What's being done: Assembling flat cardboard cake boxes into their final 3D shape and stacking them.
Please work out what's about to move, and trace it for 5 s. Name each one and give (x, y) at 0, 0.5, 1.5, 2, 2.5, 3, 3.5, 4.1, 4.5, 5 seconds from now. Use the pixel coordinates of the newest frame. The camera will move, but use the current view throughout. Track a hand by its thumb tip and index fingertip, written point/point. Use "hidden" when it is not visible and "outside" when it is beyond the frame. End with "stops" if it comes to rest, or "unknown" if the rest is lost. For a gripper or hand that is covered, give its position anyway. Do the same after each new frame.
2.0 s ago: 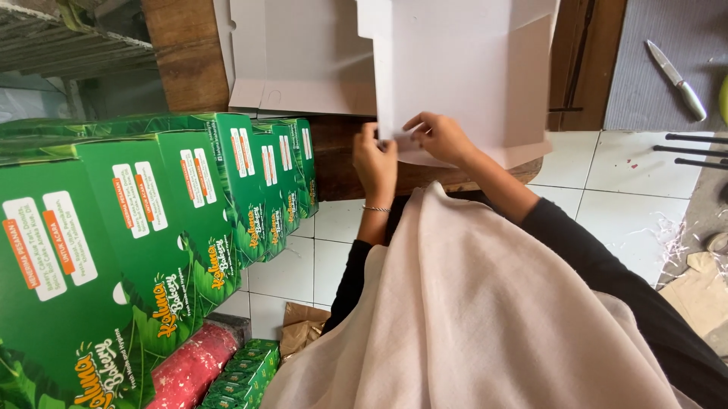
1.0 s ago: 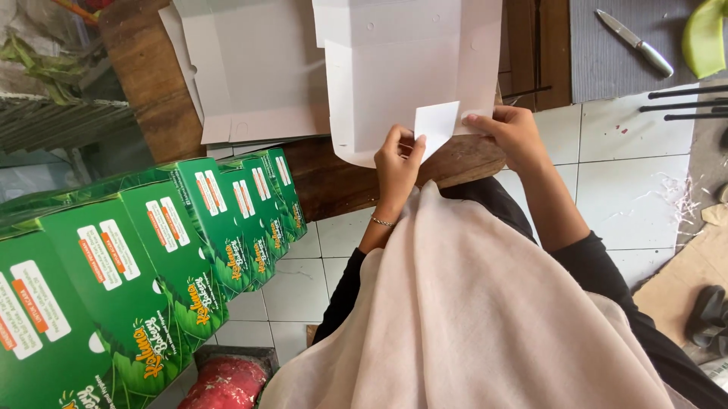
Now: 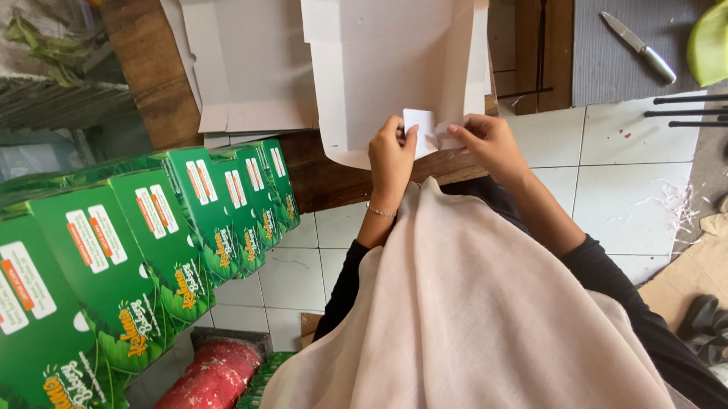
green and white cardboard cake box: (396, 55) (394, 58) (393, 62) (392, 55) (399, 50) (396, 55) (398, 55) (399, 72) (405, 78) (410, 84)
left hand: (415, 127)/(407, 132) (424, 127)/(416, 122) (418, 146)/(421, 135) (445, 138)/(441, 124) (458, 132)/(454, 123) (380, 105)/(358, 87) (350, 114)/(331, 89) (358, 130)/(344, 91) (341, 123)/(342, 124) (350, 118)/(348, 120)
right hand: (452, 129)/(457, 136) (436, 136)/(439, 142) (433, 138)/(446, 147) (451, 144)/(469, 135) (465, 141)/(474, 137) (472, 142)/(480, 138) (480, 139)/(488, 137) (340, 35)/(395, 51) (356, 61)/(356, 55) (368, 46)/(369, 42)

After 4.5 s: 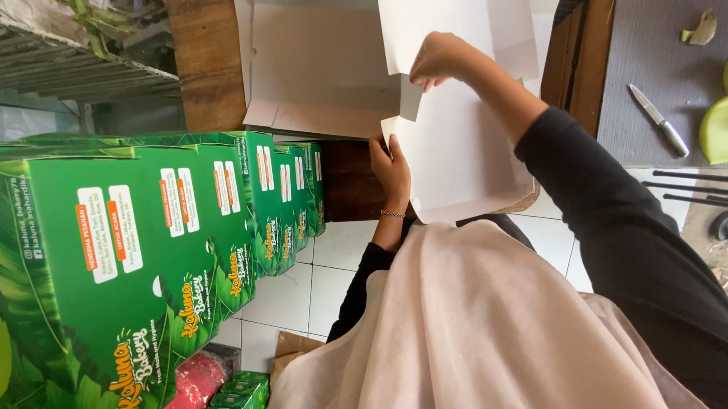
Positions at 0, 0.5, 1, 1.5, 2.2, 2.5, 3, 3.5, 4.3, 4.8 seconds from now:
green and white cardboard cake box: (461, 108) (469, 113) (453, 119) (473, 124) (470, 117) (469, 117) (448, 101) (440, 104) (437, 107) (432, 95)
left hand: (393, 138)/(391, 139) (410, 134)/(408, 136) (381, 125)/(380, 127) (393, 127)/(392, 125) (397, 123)/(395, 125) (404, 132)/(390, 125) (394, 130)/(378, 132) (388, 136)/(380, 136) (385, 141)/(377, 134) (403, 144)/(395, 139)
right hand: (417, 85)/(416, 80) (433, 73)/(431, 70) (425, 80)/(435, 71) (419, 102)/(415, 97) (429, 127)/(428, 116) (405, 121)/(403, 110) (391, 128)/(391, 120) (391, 134)/(388, 132) (485, 92)/(513, 61) (498, 86)/(508, 74)

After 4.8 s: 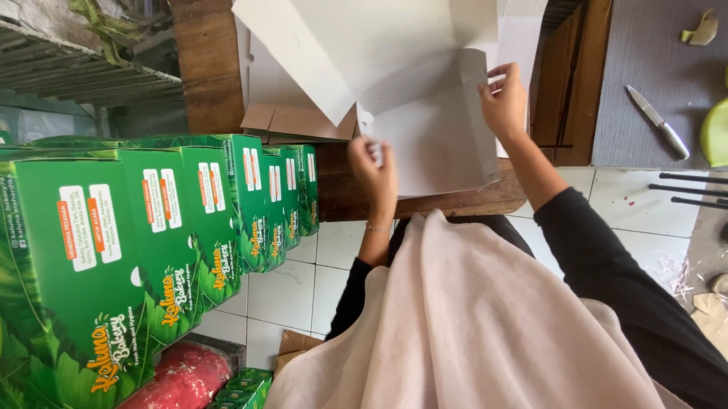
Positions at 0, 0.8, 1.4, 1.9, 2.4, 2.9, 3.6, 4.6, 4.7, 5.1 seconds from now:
green and white cardboard cake box: (415, 97) (397, 99) (376, 100) (379, 100) (379, 116) (382, 116) (396, 98) (415, 100) (414, 102) (409, 112)
left hand: (386, 144)/(378, 139) (421, 79)/(421, 68) (432, 113)/(432, 99) (429, 110)/(429, 97) (429, 114)/(430, 104) (438, 108)/(438, 105) (434, 118)/(436, 109) (359, 62)/(354, 45) (372, 71)/(371, 42) (335, 68)/(330, 66)
right hand: (482, 88)/(492, 76) (465, 113)/(472, 116) (450, 104)/(446, 111) (449, 111)/(446, 117) (433, 117)/(442, 118) (445, 115)/(454, 113) (462, 111)/(460, 112) outside/(401, 45) outside/(381, 8) (412, 23)/(416, 6)

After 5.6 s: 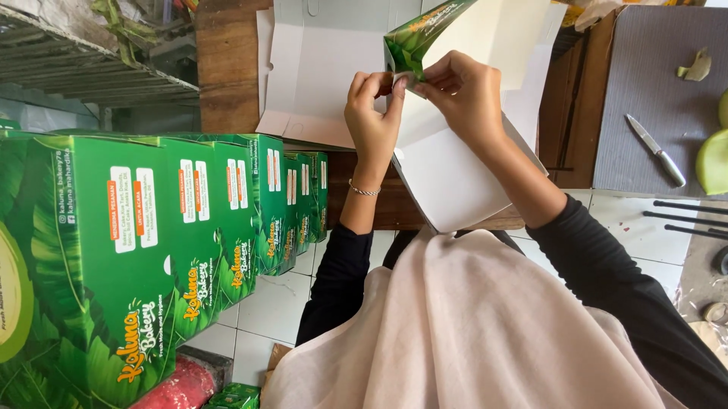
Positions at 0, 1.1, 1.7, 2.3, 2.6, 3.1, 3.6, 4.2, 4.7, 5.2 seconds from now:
green and white cardboard cake box: (455, 119) (460, 116) (449, 98) (435, 92) (426, 100) (416, 100) (419, 100) (420, 95) (424, 100) (429, 93)
left hand: (406, 83)/(397, 80) (413, 99)/(391, 71) (372, 80)/(366, 70) (404, 88)/(398, 84) (413, 83)/(405, 81) (433, 97)/(425, 97) (432, 96)/(435, 81) (449, 95)/(452, 71) (452, 99)/(443, 66) (376, 104)/(352, 71)
right hand: (417, 87)/(428, 81) (419, 82)/(418, 66) (456, 70)/(469, 63) (515, 72)/(512, 43) (485, 87)/(483, 81) (454, 100)/(456, 99) (458, 95)/(459, 93) (467, 92)/(486, 72) (496, 67)/(509, 65) (491, 83)/(514, 49)

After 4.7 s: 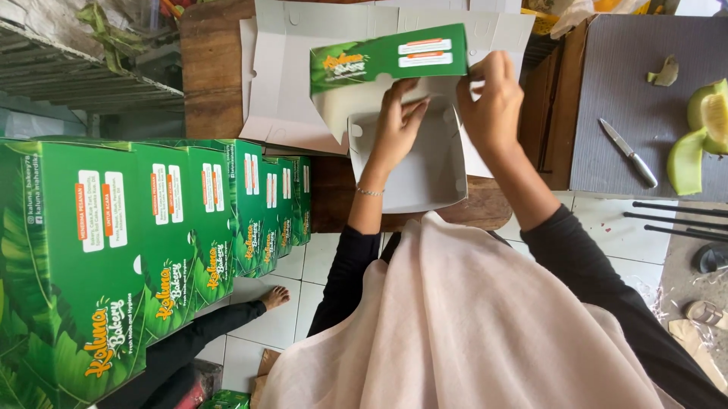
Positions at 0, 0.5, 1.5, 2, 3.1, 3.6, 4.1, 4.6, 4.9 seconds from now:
green and white cardboard cake box: (398, 108) (406, 101) (410, 166) (406, 124) stops
left hand: (427, 106)/(416, 75) (356, 112)/(331, 80) (344, 158)/(340, 160) (379, 137)/(344, 129) (387, 152)/(353, 137) (387, 153)/(355, 136) (385, 147)/(353, 134) stops
right hand: (466, 76)/(476, 74) (464, 90)/(484, 58) (475, 137)/(481, 119) (446, 134)/(468, 115) (451, 145)/(460, 126) stops

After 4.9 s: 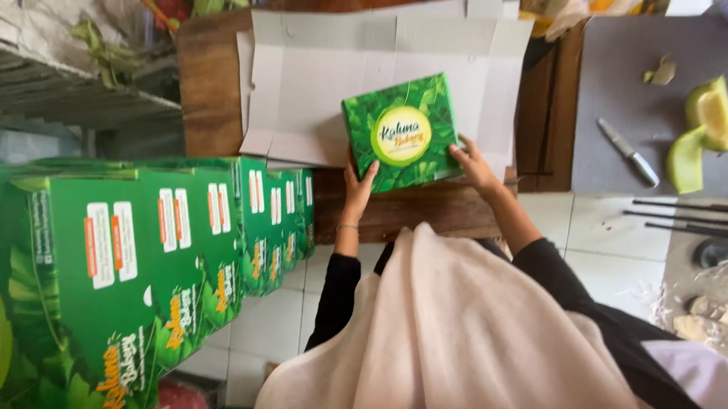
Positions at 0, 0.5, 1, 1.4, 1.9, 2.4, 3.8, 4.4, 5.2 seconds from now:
green and white cardboard cake box: (402, 133) (402, 137) (402, 138) (403, 138) (405, 137) (412, 134) (424, 128) (433, 118) outside
left hand: (379, 153)/(348, 142) (382, 159)/(349, 146) (382, 161)/(349, 147) (384, 162)/(351, 148) (384, 162)/(352, 148) (382, 155)/(353, 139) (377, 168)/(350, 139) (389, 220)/(344, 161) outside
right hand: (448, 146)/(457, 135) (450, 147)/(456, 137) (450, 145)/(457, 136) (451, 146)/(458, 137) (453, 146)/(460, 137) (451, 141)/(466, 133) (490, 164)/(502, 118) (553, 138)/(531, 90) (336, 245)/(248, 155)

